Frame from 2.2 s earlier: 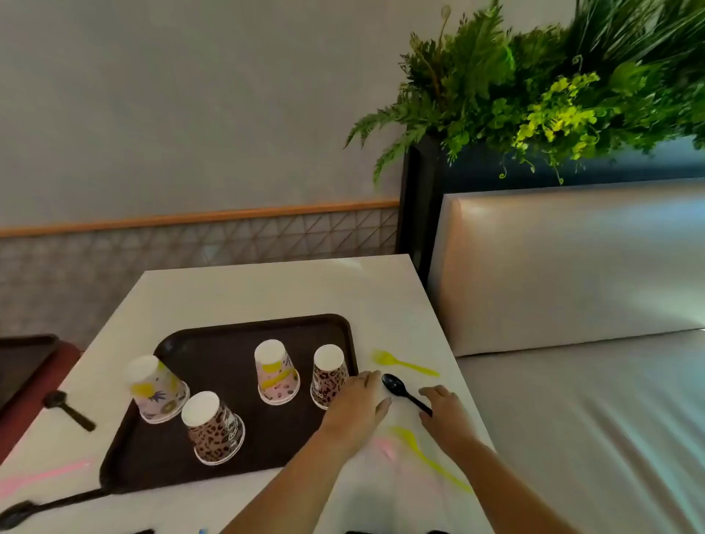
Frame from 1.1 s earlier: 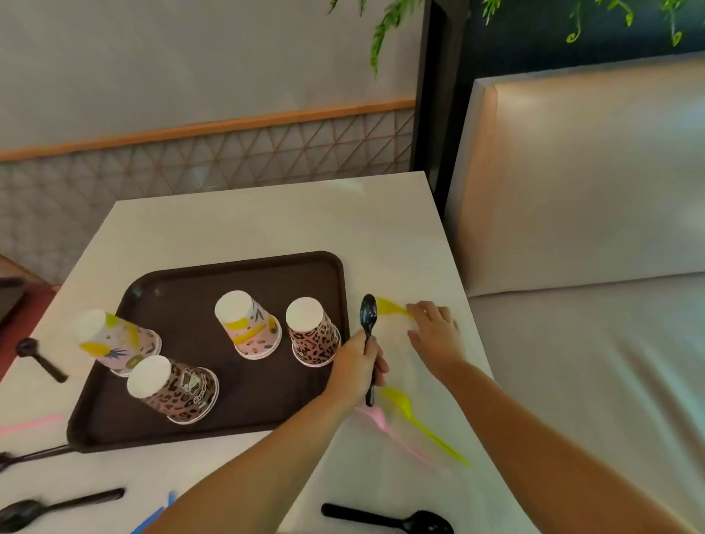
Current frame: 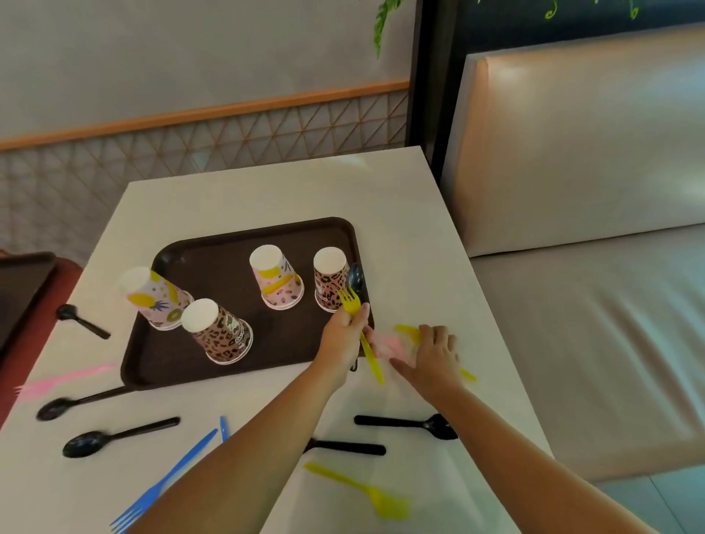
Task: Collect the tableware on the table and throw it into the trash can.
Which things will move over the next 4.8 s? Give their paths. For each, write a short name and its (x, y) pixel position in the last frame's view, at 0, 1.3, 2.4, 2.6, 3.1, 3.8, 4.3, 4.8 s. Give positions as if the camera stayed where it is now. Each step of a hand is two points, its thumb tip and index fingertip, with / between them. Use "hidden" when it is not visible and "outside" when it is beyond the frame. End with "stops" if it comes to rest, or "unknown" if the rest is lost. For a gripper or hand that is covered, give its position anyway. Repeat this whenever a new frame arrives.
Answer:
bunch of plastic cutlery: (356, 319) (319, 385) (287, 395) (266, 391) (255, 384) (276, 404) (274, 408) (243, 424)
yellow plastic fork: (434, 351) (315, 389) hidden hidden hidden hidden hidden hidden
pink plastic fork: (399, 351) (329, 372) (301, 379) (283, 379) (264, 367) hidden hidden hidden
black plastic spoon: (336, 446) (336, 446) (411, 411) (406, 402) (348, 386) hidden hidden hidden
black plastic spoon: (405, 423) (405, 423) (405, 423) (416, 420) (347, 389) hidden hidden hidden
yellow plastic fork: (358, 488) (358, 488) (358, 488) (358, 488) (358, 488) (358, 488) (361, 471) (258, 436)
left hand: (367, 304)/(366, 321) (327, 370)/(331, 395) (293, 386)/(288, 413) (273, 388)/(265, 415) (263, 378)/(263, 392) (297, 395)/(302, 410) (292, 404)/(281, 417) (264, 425)/(271, 432)
right hand: (391, 354)/(422, 325) (361, 368)/(342, 367) (400, 416)/(413, 417) (398, 414)/(414, 412) (335, 403)/(356, 375) (265, 429)/(279, 400) (374, 484)/(380, 475) (262, 436)/(259, 427)

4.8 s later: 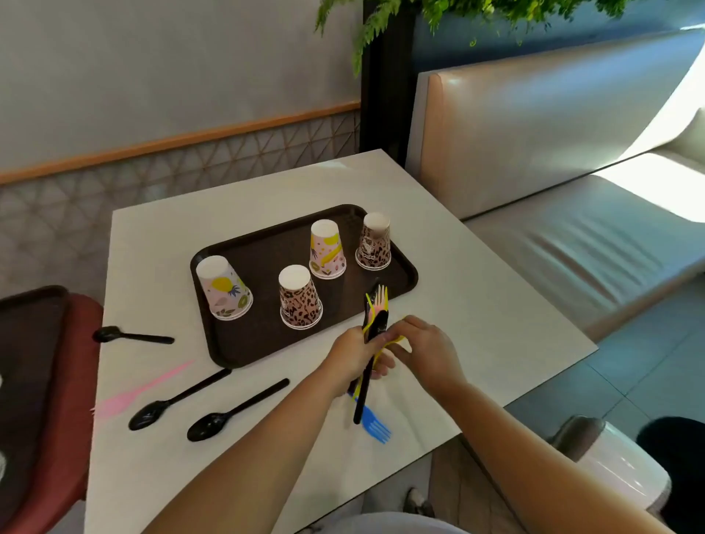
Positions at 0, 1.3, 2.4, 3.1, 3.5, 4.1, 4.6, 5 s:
bunch of plastic cutlery: (371, 341) (216, 394) (128, 452) (74, 415) (68, 410) (86, 378) (78, 360) (54, 340)
yellow plastic fork: (391, 341) (229, 380) (137, 427) (83, 394) (78, 389) hidden hidden hidden
blue plastic fork: (367, 417) (304, 409) (219, 408) (170, 382) (172, 370) (115, 355) hidden hidden
blue plastic fork: hidden (298, 433) (217, 414) (160, 387) (159, 375) (99, 361) hidden hidden
black plastic spoon: (237, 410) (237, 410) (227, 418) (160, 404) (146, 389) (97, 389) hidden hidden
black plastic spoon: (180, 397) (180, 397) (180, 397) (172, 390) (164, 376) (109, 375) hidden hidden
left hand: (395, 329)/(392, 343) (232, 379)/(227, 398) (145, 426)/(146, 444) (95, 398)/(80, 416) (85, 393)/(87, 404) (83, 362)/(88, 358) (87, 340)/(89, 345) (59, 324)/(63, 326)
right hand: (389, 344)/(386, 338) (323, 399)/(319, 403) (235, 420)/(227, 398) (170, 402)/(177, 377) (164, 389)/(181, 381) (104, 380)/(121, 372) (84, 377)/(93, 360) (133, 394)/(122, 376)

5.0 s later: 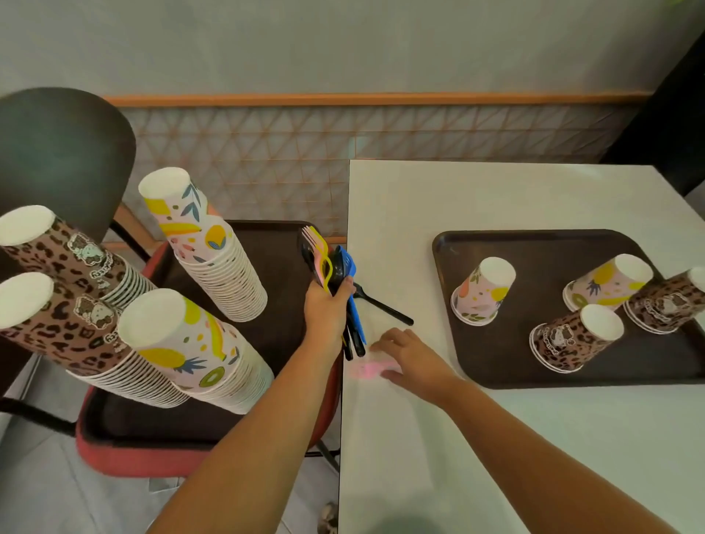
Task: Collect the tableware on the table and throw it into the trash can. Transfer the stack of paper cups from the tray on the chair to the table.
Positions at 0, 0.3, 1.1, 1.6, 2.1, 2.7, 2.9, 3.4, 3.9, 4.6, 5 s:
bunch of plastic cutlery: (336, 288) (334, 288) (349, 314) (397, 349) (659, 496) outside outside outside outside hidden hidden
pink plastic fork: (383, 367) (379, 335) (387, 320) (445, 350) outside outside outside outside outside hidden hidden
small black plastic spoon: (379, 305) (379, 305) (377, 318) (441, 340) outside outside outside outside hidden hidden hidden
left hand: (347, 277)/(341, 276) (348, 277)/(340, 274) (362, 303)/(354, 295) (414, 343)/(410, 337) (696, 502)/(701, 488) outside outside outside outside outside outside
right hand: (379, 365)/(368, 341) (381, 328)/(376, 322) (388, 333)/(393, 321) (438, 357)/(429, 349) outside outside outside outside outside outside outside

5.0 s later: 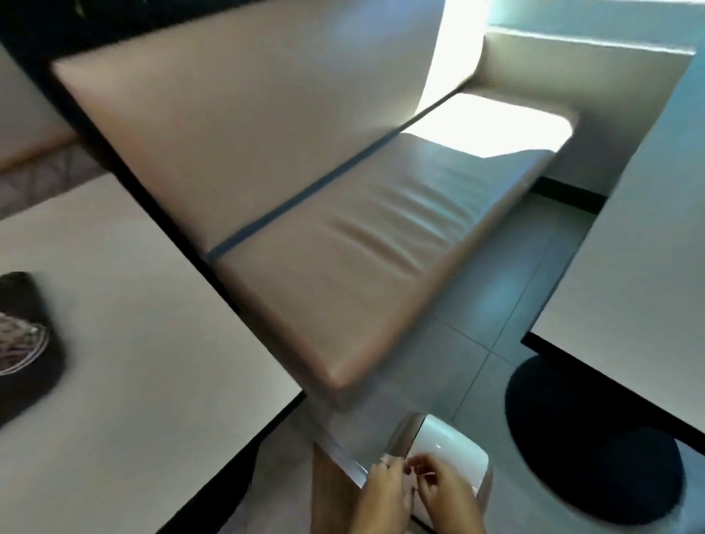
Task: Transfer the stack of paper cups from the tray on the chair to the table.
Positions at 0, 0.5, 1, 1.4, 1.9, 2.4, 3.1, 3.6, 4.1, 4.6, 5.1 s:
left hand: (411, 475)/(406, 462) (127, 448)/(123, 414) outside unknown
right hand: (420, 485)/(398, 458) (228, 418)/(211, 398) outside unknown

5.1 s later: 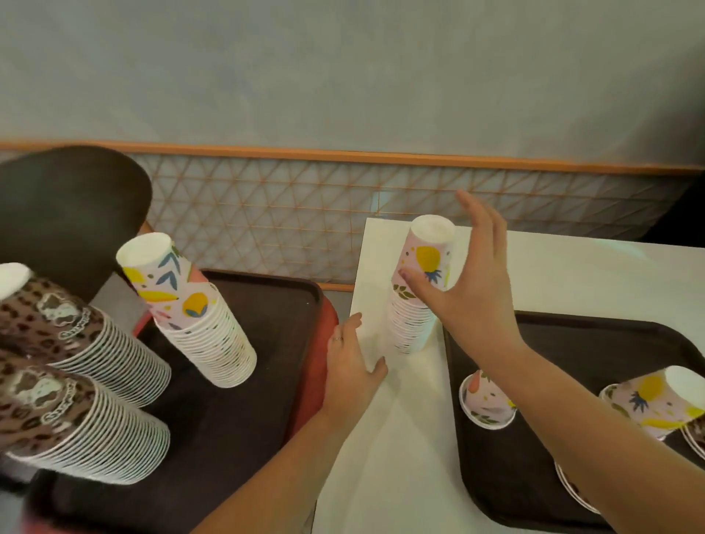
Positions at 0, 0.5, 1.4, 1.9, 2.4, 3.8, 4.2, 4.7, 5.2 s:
stack of leopard-print paper cups: (72, 424) (72, 424) (87, 412) (119, 397) (321, 331) (372, 326) stops
stack of pink fruit-print paper cups: (189, 313) (189, 313) (189, 313) (189, 313) (189, 313) (189, 313) (202, 307) (224, 313) (298, 376)
left hand: (384, 356)/(362, 316) (140, 469)/(90, 421) (127, 476)/(105, 410) (161, 468)/(137, 403) (341, 410)/(318, 350) (212, 387)/(161, 344) (238, 384)/(208, 336) (241, 392)/(220, 347) (299, 487)/(284, 405)
right hand: (397, 266)/(454, 192) (119, 363)/(137, 289) outside/(51, 347) (36, 420)/(92, 330) (281, 333)/(326, 274) (145, 309)/(186, 250) (147, 303)/(185, 253) (170, 309)/(201, 263) (207, 400)/(282, 312)

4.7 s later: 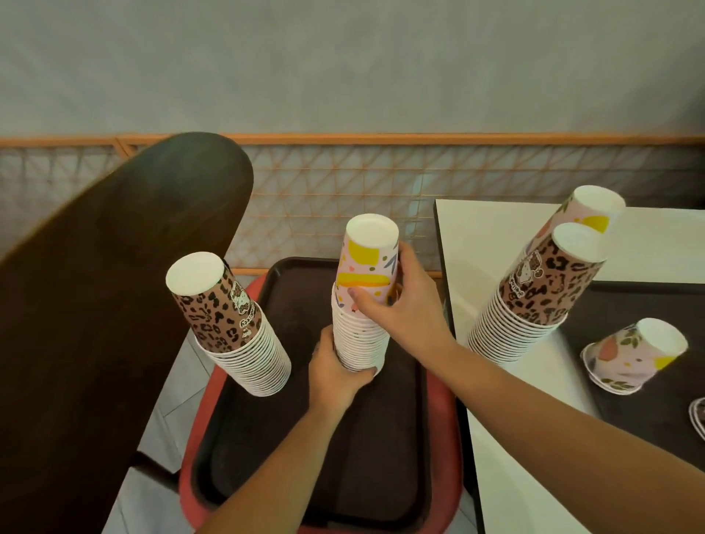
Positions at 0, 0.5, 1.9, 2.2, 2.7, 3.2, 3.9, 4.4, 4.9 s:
stack of pink fruit-print paper cups: (365, 295) (504, 351) (609, 328) (602, 327) stops
stack of leopard-print paper cups: (230, 327) (230, 327) (230, 327) (230, 327) (234, 330) (237, 327) (303, 329) (505, 361) (562, 379)
left hand: (380, 372)/(347, 331) (504, 454)/(467, 378) (579, 427)/(548, 381) (499, 415)/(465, 374) (284, 384)/(213, 358) (284, 374)/(234, 341) (316, 387)/(274, 340) (507, 443)/(463, 372) (558, 446)/(527, 385)
right hand: (348, 291)/(372, 244) (509, 366)/(540, 281) (615, 322)/(674, 268) (648, 328)/(700, 281) (254, 355)/(275, 282) (200, 344)/(237, 279) (267, 357)/(312, 293) (472, 381)/(535, 315) (554, 403)/(609, 327)

